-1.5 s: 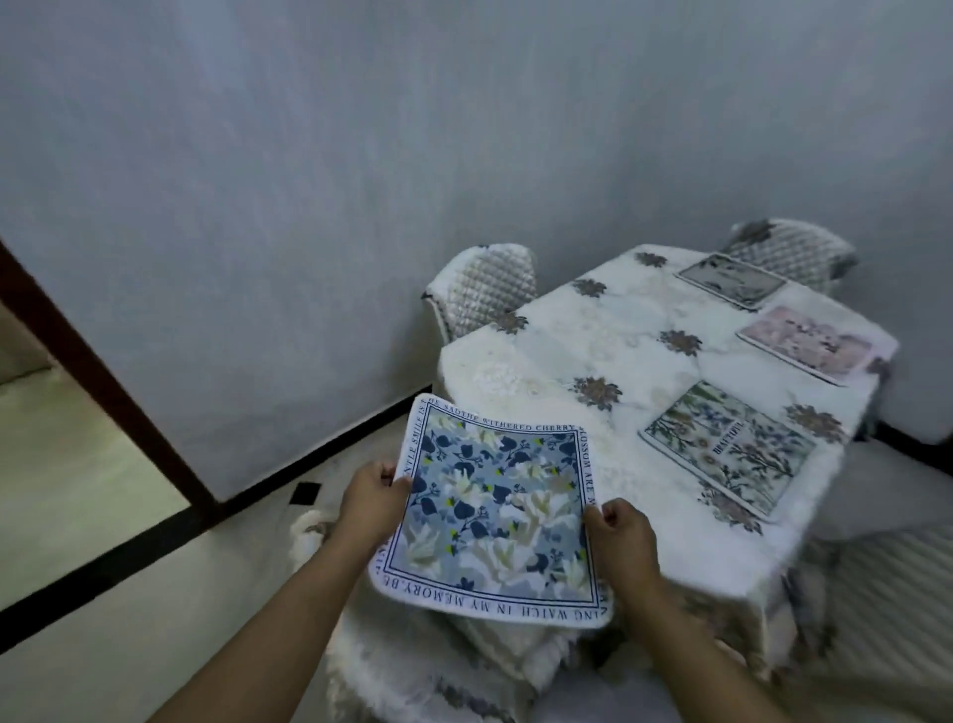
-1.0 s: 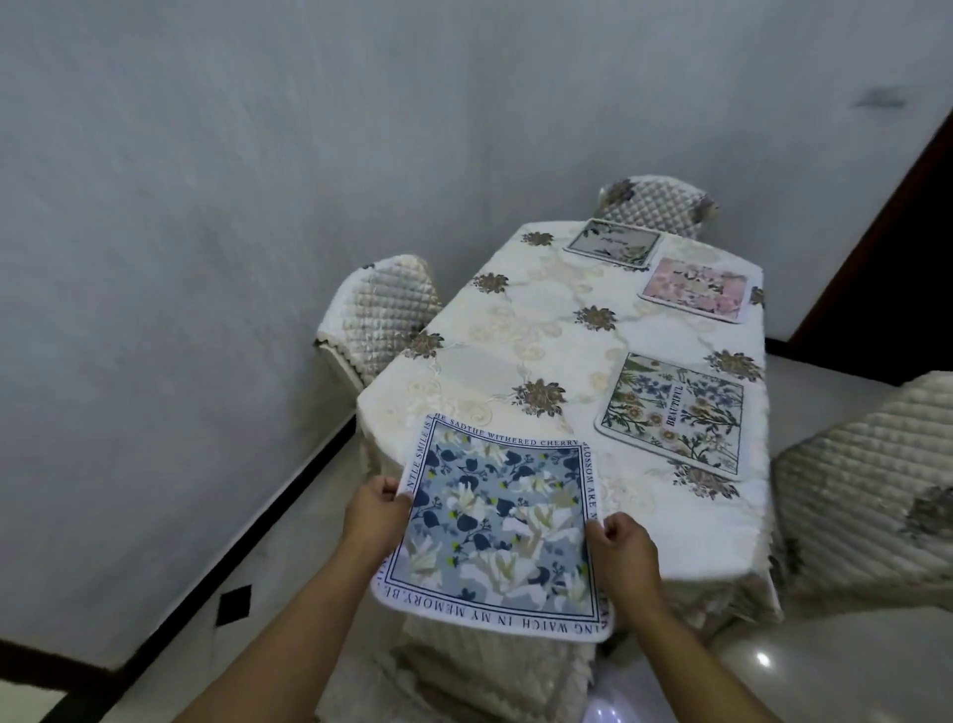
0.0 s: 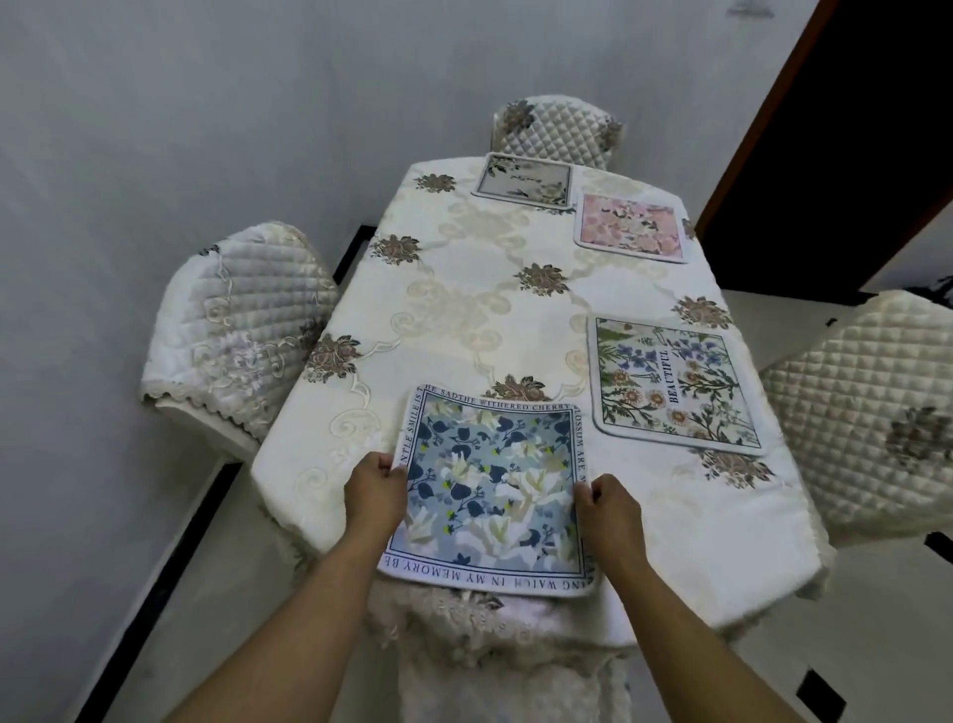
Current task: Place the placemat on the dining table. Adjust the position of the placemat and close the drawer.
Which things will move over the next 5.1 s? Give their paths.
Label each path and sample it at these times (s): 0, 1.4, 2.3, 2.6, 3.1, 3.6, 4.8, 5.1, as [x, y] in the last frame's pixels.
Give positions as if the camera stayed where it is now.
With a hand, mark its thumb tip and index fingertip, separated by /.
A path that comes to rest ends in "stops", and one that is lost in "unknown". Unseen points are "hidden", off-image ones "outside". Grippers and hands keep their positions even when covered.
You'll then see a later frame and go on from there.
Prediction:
blue floral placemat: [493, 486] [501, 509] [496, 486] [485, 457] stops
left hand: [403, 467]/[403, 470] [497, 409]/[479, 386] [431, 550]/[424, 508] [496, 553]/[476, 532] outside outside outside outside
right hand: [587, 483]/[595, 507] [504, 425]/[514, 397] [568, 586]/[576, 575] [730, 698]/[750, 693] outside unknown

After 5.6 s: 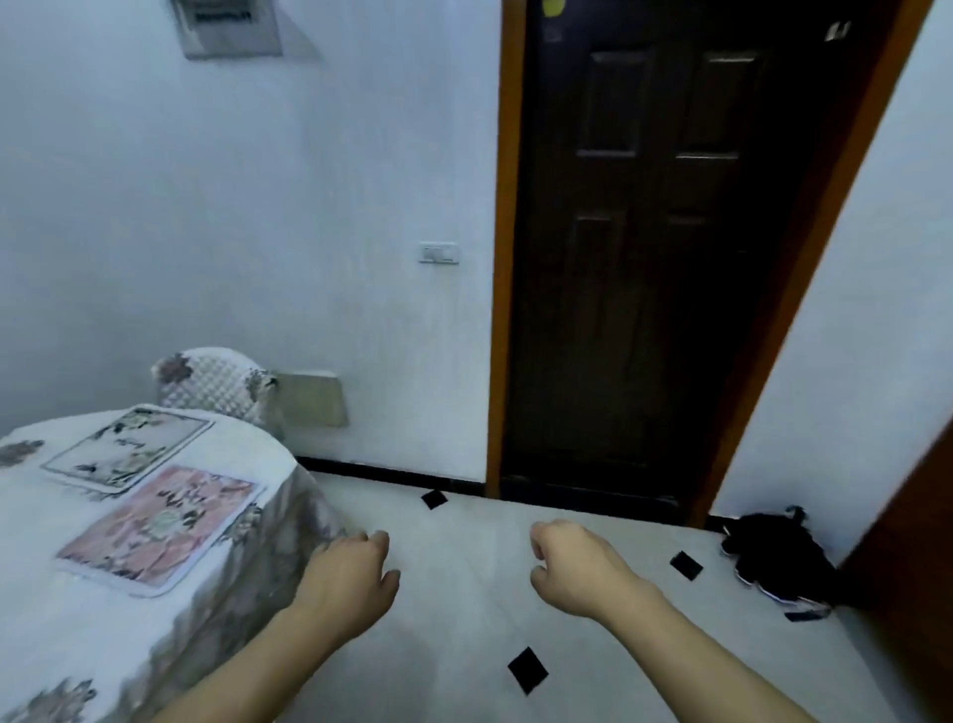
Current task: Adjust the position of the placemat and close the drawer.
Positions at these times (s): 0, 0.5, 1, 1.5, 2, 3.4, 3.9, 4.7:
pink floral placemat: [164, 525] [164, 525] [164, 525] [174, 522] [167, 503] [193, 327] [113, 333] outside
left hand: [397, 566]/[380, 558] [257, 522]/[236, 530] [151, 507]/[129, 515] [125, 559]/[111, 577] [108, 516]/[116, 516] [172, 321]/[178, 322] [96, 325]/[106, 326] [20, 341]/[36, 334]
right hand: [544, 562]/[549, 560] [381, 434]/[389, 429] [269, 429]/[274, 425] [225, 457]/[232, 450] [195, 451]/[204, 444] [215, 289]/[223, 292] [127, 295]/[136, 294] outside

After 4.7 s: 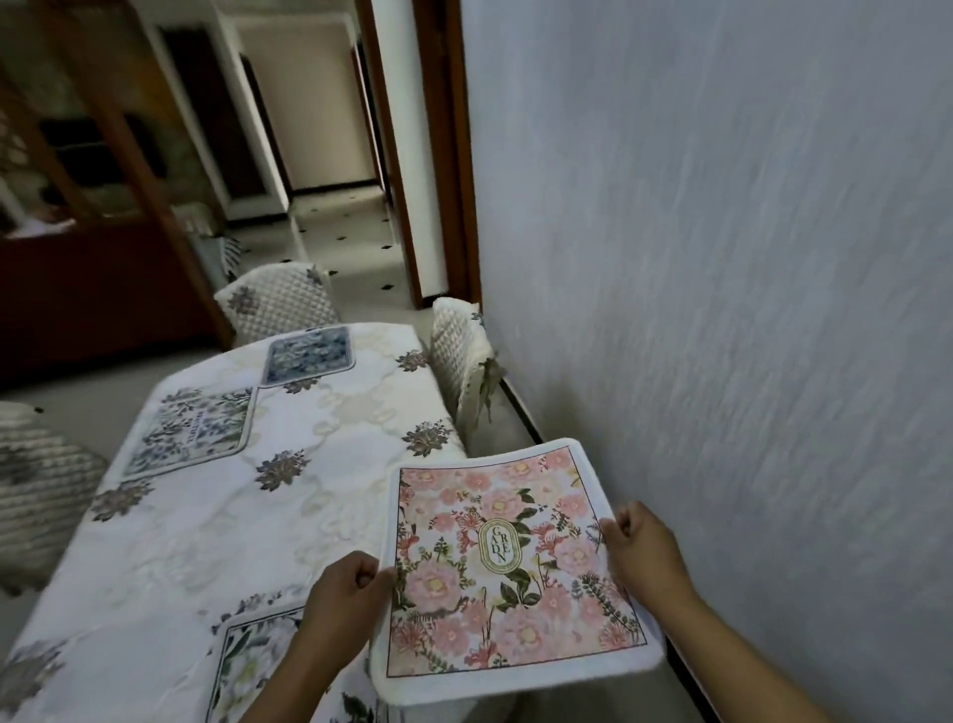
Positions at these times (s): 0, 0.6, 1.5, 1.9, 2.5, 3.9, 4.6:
pink floral placemat: [503, 559] [508, 438] [415, 364] [388, 371] [381, 399] [383, 420] [382, 409]
left hand: [388, 569]/[366, 593] [435, 458]/[422, 465] [405, 392]/[408, 397] [389, 398]/[392, 397] [397, 413]/[398, 413] [341, 407]/[319, 423] [417, 395]/[403, 422]
right hand: [604, 520]/[615, 539] [571, 411]/[582, 415] [422, 320]/[431, 317] [384, 331]/[392, 328] [374, 365]/[379, 360] [343, 391]/[321, 397] [408, 369]/[388, 372]

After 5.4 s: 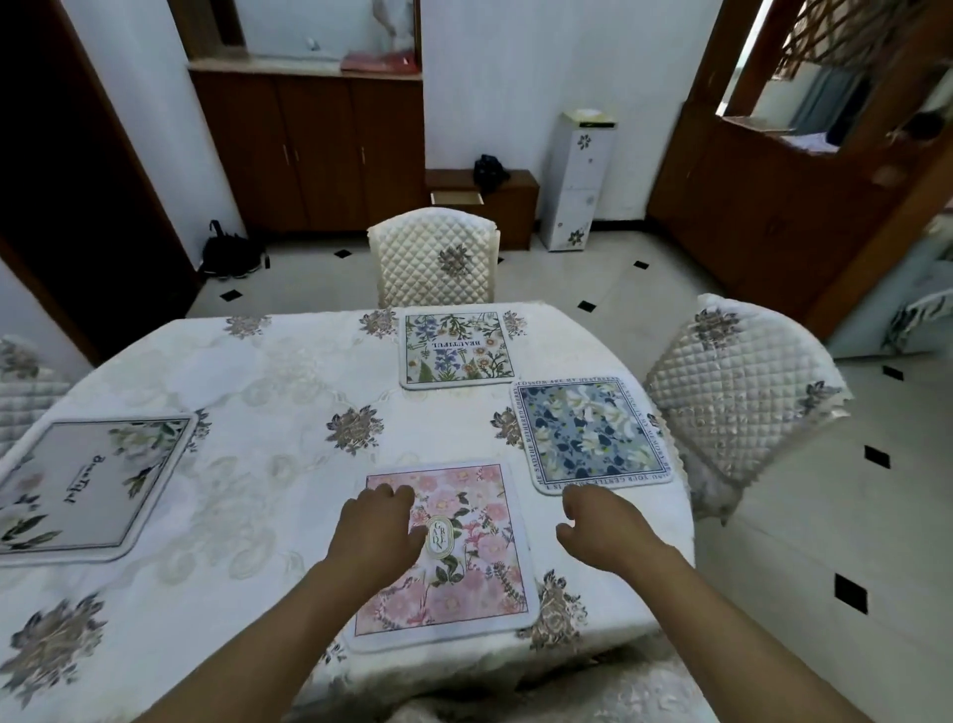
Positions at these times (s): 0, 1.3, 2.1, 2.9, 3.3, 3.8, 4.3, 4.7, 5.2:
left hand: [427, 518]/[410, 498] [809, 460]/[782, 447] [929, 334]/[906, 328] [813, 235]/[799, 234] [763, 206]/[752, 207] [672, 156]/[662, 157] [596, 137]/[587, 138] [541, 127]/[533, 129] [487, 122]/[482, 124]
right hand: [562, 520]/[574, 515] [919, 468]/[915, 462] outside [858, 231]/[857, 230] [790, 190]/[784, 188] [707, 149]/[708, 148] [618, 135]/[620, 133] [559, 127]/[558, 128] [508, 127]/[509, 128]

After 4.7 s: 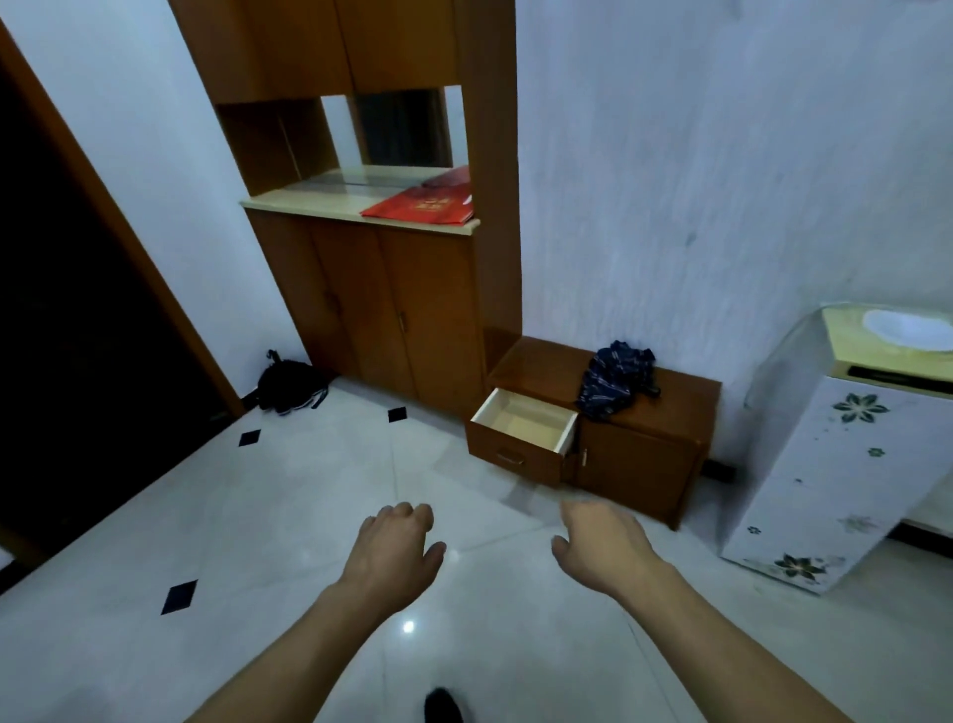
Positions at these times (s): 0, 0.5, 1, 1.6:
left hand: [443, 535]/[428, 521] [470, 374]/[465, 371] [492, 390]/[491, 391] [485, 428]/[486, 427]
right hand: [553, 532]/[563, 520] [519, 395]/[527, 395] [527, 403]/[527, 401] [525, 441]/[525, 443]

